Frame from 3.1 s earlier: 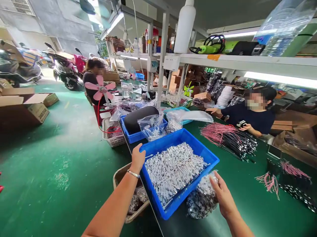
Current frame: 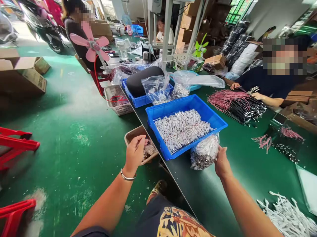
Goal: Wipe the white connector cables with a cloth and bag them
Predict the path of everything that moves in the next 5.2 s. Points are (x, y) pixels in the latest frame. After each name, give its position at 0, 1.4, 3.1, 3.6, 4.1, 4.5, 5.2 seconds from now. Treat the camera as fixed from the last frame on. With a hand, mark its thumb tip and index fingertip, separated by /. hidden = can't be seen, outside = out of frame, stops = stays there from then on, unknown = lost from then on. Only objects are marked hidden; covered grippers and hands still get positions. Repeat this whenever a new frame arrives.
clear zip bag of white cables: (205, 152) (213, 151) stops
white connector cable: hidden (238, 202) (238, 202) (240, 202) (252, 219) outside outside
left hand: (144, 140)/(145, 137) (191, 235)/(189, 224) outside (242, 211)/(246, 204) (259, 228)/(255, 225) outside outside

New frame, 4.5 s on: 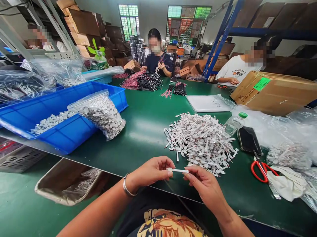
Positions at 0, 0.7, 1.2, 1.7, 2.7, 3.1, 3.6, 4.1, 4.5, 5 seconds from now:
white connector cable: (178, 170) (186, 179) (186, 178) (186, 179) (187, 180) (178, 174) (168, 168) stops
white connector cable: (199, 182) (199, 182) (199, 182) (199, 182) (199, 182) (199, 182) (197, 181) (191, 183) (190, 184) (183, 179)
left hand: (175, 174)/(175, 171) (184, 179)/(183, 175) (183, 178)/(182, 175) (183, 180)/(182, 176) (182, 182)/(184, 169) (171, 176)/(176, 175) (198, 179)/(197, 181) (187, 181)/(188, 179) (185, 184)/(185, 181) (176, 172)/(177, 181)
right hand: (186, 173)/(183, 170) (196, 186)/(195, 189) (195, 186)/(193, 176) (196, 187)/(193, 182) (197, 180)/(196, 189) (205, 183)/(202, 184) (204, 184)/(200, 175) (200, 189)/(195, 180) (198, 187)/(194, 182) (192, 181)/(190, 190)

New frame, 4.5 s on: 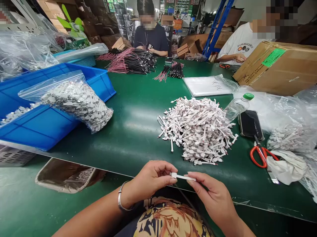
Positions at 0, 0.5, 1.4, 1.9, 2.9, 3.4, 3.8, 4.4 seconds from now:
white connector cable: (183, 177) (175, 173) (188, 160) (177, 172) (165, 164) stops
white connector cable: hidden hidden hidden (162, 130) (162, 130) (164, 132) (167, 153) (173, 166)
left hand: (177, 180)/(178, 175) (167, 167)/(168, 175) (185, 165)/(183, 164) (171, 172)/(172, 168) (164, 168)/(166, 163) (165, 136)/(162, 138) (159, 154)/(158, 156) (167, 167)/(167, 165)
right hand: (191, 181)/(187, 176) (185, 175)/(183, 184) (187, 166)/(186, 159) (190, 181)/(189, 177) (174, 167)/(178, 176) (179, 171)/(177, 174) (180, 167)/(182, 153) (181, 171)/(179, 166)

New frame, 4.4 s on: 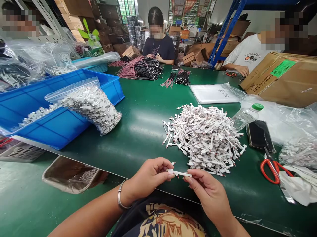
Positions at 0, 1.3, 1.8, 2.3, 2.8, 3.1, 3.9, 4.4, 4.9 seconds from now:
white connector cable: (180, 174) (164, 174) (164, 174) (167, 175) (165, 172) stops
white connector cable: hidden hidden hidden hidden (172, 136) (166, 142) (184, 178) (181, 178) (179, 183)
left hand: (174, 175)/(173, 172) (158, 146)/(159, 149) (154, 163)/(155, 160) (158, 173)/(161, 172) (167, 141)/(171, 143) (165, 147)/(162, 150) (187, 182)/(182, 185) (171, 179)/(174, 175) (172, 183)/(175, 182)
right hand: (188, 180)/(186, 173) (181, 174)/(186, 186) (181, 176)/(186, 187) (180, 179)/(188, 191) (186, 181)/(187, 187) (186, 181)/(187, 186) (185, 180)/(182, 174) (189, 181)/(188, 179) (188, 187)/(188, 185)

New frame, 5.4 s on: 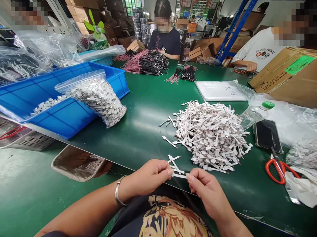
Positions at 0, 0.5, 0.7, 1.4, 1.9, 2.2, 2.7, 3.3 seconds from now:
white connector cable: (180, 176) (177, 161) stops
white connector cable: (169, 142) (169, 142) (170, 140) (188, 173) (187, 174) (182, 171) (174, 169) (174, 167)
left hand: (174, 171)/(169, 182) (166, 141)/(166, 138) (166, 141)/(164, 143) (180, 173)/(179, 170) (177, 170)/(176, 174) (173, 164)/(171, 174) (165, 150)/(164, 158) (170, 126)/(169, 126)
right hand: (187, 174)/(192, 187) (182, 168)/(184, 166) (188, 166)/(188, 162) (192, 179)/(191, 173) (193, 177)/(191, 176) (191, 174)/(187, 181) (185, 173)/(183, 168) (190, 169)/(187, 165)

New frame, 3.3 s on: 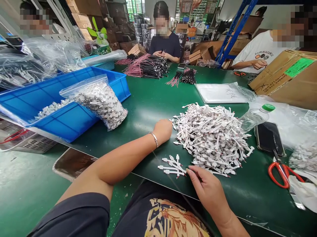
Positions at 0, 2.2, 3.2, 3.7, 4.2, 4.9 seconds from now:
large white cloth: (304, 192) outside (220, 192) (215, 188) (217, 193) (217, 193)
left hand: (170, 128)/(169, 128) (198, 170)/(206, 158) (224, 186)/(216, 184) (222, 222)/(233, 203) (270, 199)/(284, 177) (316, 234)/outside
right hand: (191, 172)/(188, 168) outside (241, 185)/(239, 186) outside outside outside/(277, 201)

